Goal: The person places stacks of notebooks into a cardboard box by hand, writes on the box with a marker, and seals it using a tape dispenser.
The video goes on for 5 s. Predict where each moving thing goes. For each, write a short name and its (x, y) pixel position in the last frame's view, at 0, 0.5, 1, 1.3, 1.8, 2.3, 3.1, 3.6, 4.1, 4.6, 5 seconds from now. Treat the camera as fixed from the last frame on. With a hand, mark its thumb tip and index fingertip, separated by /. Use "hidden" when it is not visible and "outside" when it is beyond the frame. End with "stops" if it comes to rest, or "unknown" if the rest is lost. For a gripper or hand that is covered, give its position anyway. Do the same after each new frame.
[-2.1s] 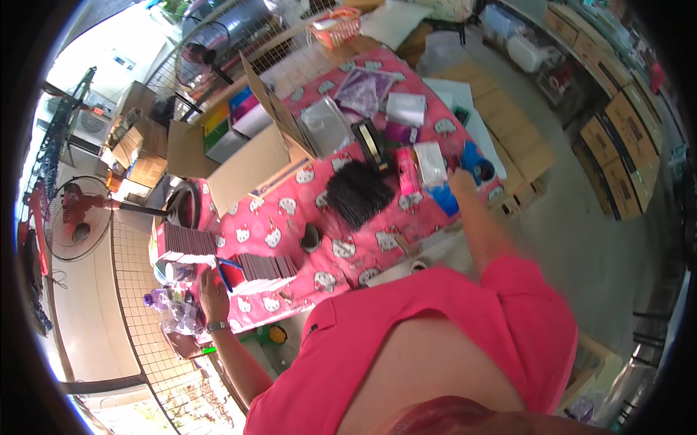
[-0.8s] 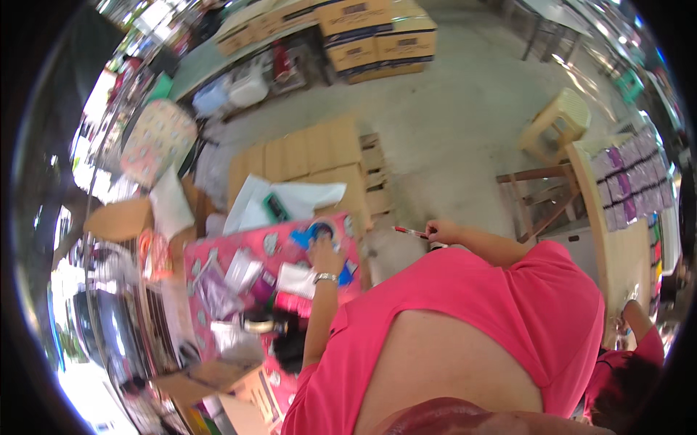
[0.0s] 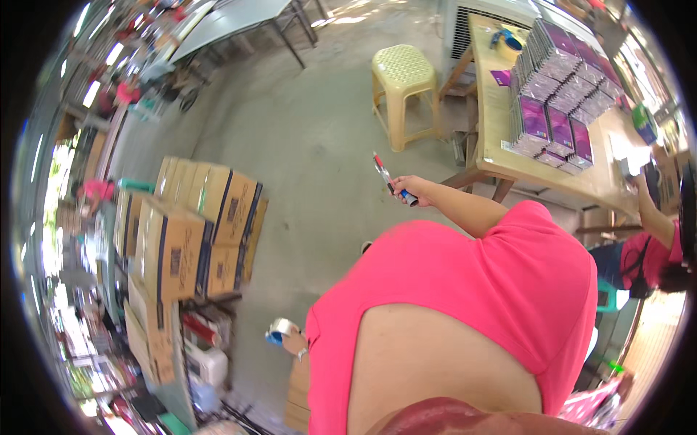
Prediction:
blue tape dispenser: (281, 332) (280, 154) (307, 59) (321, 21) outside hidden hidden outside outside outside outside
red pen: (382, 171) (409, 107) (363, 28) (389, 20) (417, 11) outside outside outside outside outside outside
short blue-capped marker: (407, 197) (405, 129) (361, 42) (379, 30) hidden hidden hidden hidden hidden hidden hidden
left hand: (293, 326)/(287, 327) (287, 167)/(282, 167) (279, 125)/(278, 133) (286, 73)/(285, 81) outside outside/(335, 4) outside outside outside outside outside
right hand: (397, 192)/(392, 187) (400, 124)/(399, 119) (358, 39)/(356, 37) (378, 27)/(380, 26) (407, 13)/(408, 17) outside outside outside outside outside outside

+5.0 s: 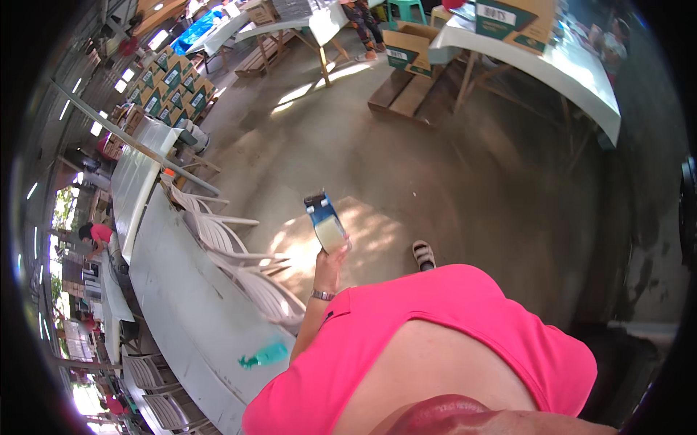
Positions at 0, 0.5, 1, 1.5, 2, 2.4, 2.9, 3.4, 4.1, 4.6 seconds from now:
blue tape dispenser: (326, 222) (268, 206) (245, 101) (230, 96) (228, 66) (235, 49) (246, 38) (265, 27) (259, 23) (260, 22)
red pen: (469, 224) (376, 83) (322, 59) (290, 48) (277, 15) (278, 14) (284, 16) (290, 17) (288, 13) (289, 5)
left hand: (344, 244)/(345, 233) (279, 207)/(286, 210) (249, 106)/(249, 109) (232, 99)/(233, 101) (227, 70)/(228, 72) (233, 52)/(233, 54) (239, 41)/(241, 43) (259, 32)/(261, 31) (256, 23)/(258, 23) (251, 26)/(253, 27)
right hand: (497, 322)/(498, 328) (374, 94)/(381, 99) (382, 144)/(386, 147) (288, 55)/(291, 57) (273, 19)/(276, 20) (274, 18)/(279, 16) (264, 15)/(267, 13) (286, 19)/(286, 22) (285, 16)/(290, 14) (289, 3)/(286, 6)

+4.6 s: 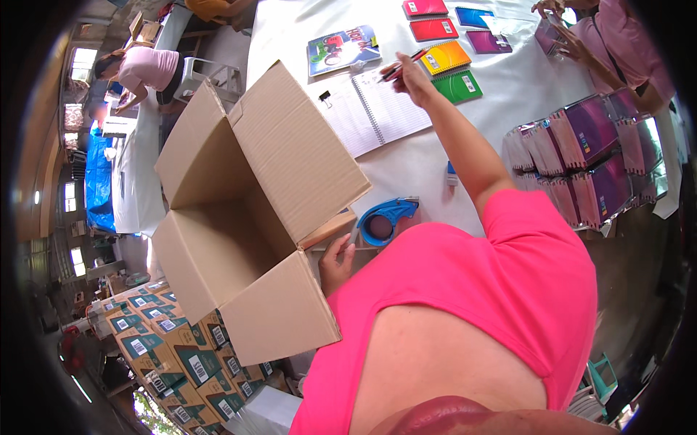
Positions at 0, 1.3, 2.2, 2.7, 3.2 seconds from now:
red pen: (404, 65) (402, 83) (410, 93) (365, 72) (339, 34)
light blue cartoon spiral notebook: (376, 111) (373, 109) (384, 111) (386, 107) (376, 97)
left hand: (352, 247)/(349, 237) (344, 259)/(339, 249) (303, 315)/(302, 312) (281, 350)/(277, 345) (267, 374)/(265, 369)
right hand: (396, 57)/(383, 73) (404, 97)/(420, 87) (407, 120)/(424, 103) (380, 96)/(383, 77) (344, 55)/(352, 54)

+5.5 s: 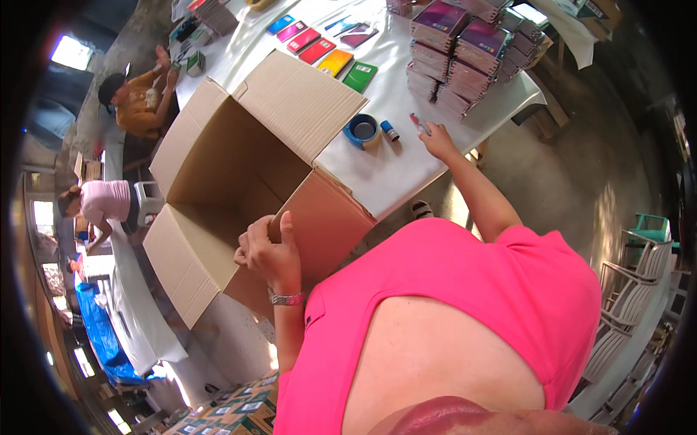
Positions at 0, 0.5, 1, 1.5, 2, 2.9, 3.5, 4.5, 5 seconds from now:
open cardboard box: (251, 185) (252, 180) (252, 180) (252, 180) (252, 180) (252, 180) (241, 208) (249, 204) (248, 184)
wrapped stack of purple notebooks: hidden outside outside (498, 38) (399, 9) (231, 186) (255, 196) stops
left hand: (286, 215)/(269, 222) (412, 71)/(415, 89) (447, 39)/(420, 64) (461, 30)/(452, 52) (380, 1)/(390, 9) (229, 226)/(194, 233) (281, 226)/(272, 246) (282, 234)/(265, 256) (421, 86)/(416, 99)
right hand: (419, 131)/(426, 121) (496, 47)/(496, 50) outside/(500, 2) (507, 37)/(497, 35) outside (223, 196)/(201, 174) (266, 230)/(246, 227) (246, 209)/(238, 190) (501, 67)/(505, 67)

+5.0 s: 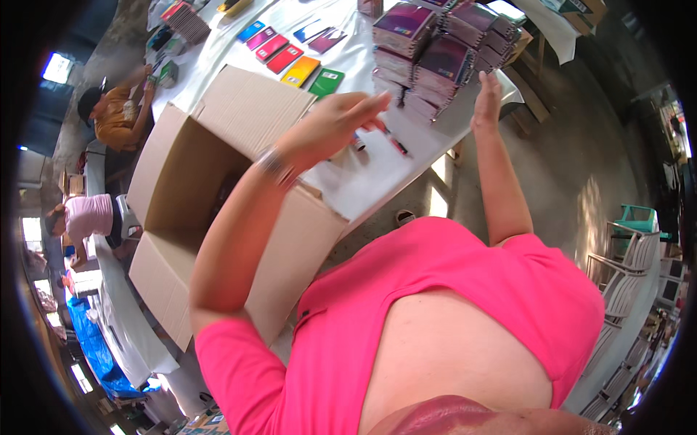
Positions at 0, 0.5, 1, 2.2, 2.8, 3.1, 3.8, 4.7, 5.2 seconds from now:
open cardboard box: (218, 201) (218, 201) (218, 201) (218, 201) (218, 201) (218, 201) (223, 229) (222, 222) (217, 192)
wrapped stack of purple notebooks: (443, 63) (441, 82) (422, 54) (174, 369) (137, 290) (141, 282) (257, 222) stops
left hand: (377, 101)/(376, 113) (402, 73)/(412, 95) (406, 51)/(416, 51) (183, 382)/(168, 347) (131, 306)/(125, 294) (132, 297)/(126, 285) (264, 268)/(239, 275) (261, 261)/(234, 271) (326, 197)/(310, 157)
right hand: (475, 69)/(480, 68) (470, 79)/(441, 80) (497, 67)/(466, 50) (279, 223)/(274, 221) (173, 213)/(183, 194) (230, 248)/(243, 227) (276, 237)/(286, 220) (267, 220)/(264, 202) (455, 91)/(455, 91)

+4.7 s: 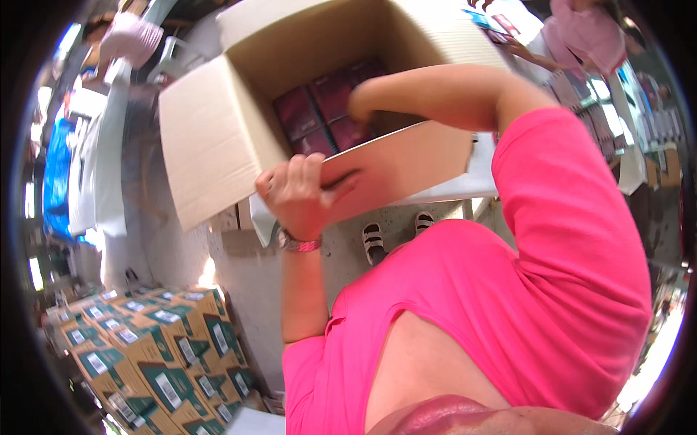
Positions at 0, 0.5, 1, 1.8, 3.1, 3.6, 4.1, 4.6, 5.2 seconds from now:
open cardboard box: (327, 109) (379, 56) stops
wrapped stack of purple notebooks: hidden (604, 99) (567, 87) (240, 97) (321, 67) (327, 91) stops
wrapped stack of purple notebooks: hidden hidden hidden hidden hidden (568, 104) (535, 103) (529, 84) (550, 131)
left hand: (358, 174)/(316, 166) (513, 163)/(511, 122) (557, 61)/(548, 73) (164, 156)/(206, 98) (191, 83)/(174, 72) outside (540, 68)/(527, 67) (521, 77)/(501, 77) (553, 119)/(544, 127)
right hand: (351, 140)/(352, 122) (560, 153)/(556, 152) (576, 102)/(553, 85) (370, 2)/outside (306, 62)/(327, 36) (309, 57)/(308, 36) (542, 100)/(529, 97) (512, 84)/(519, 95) (555, 157)/(544, 152)

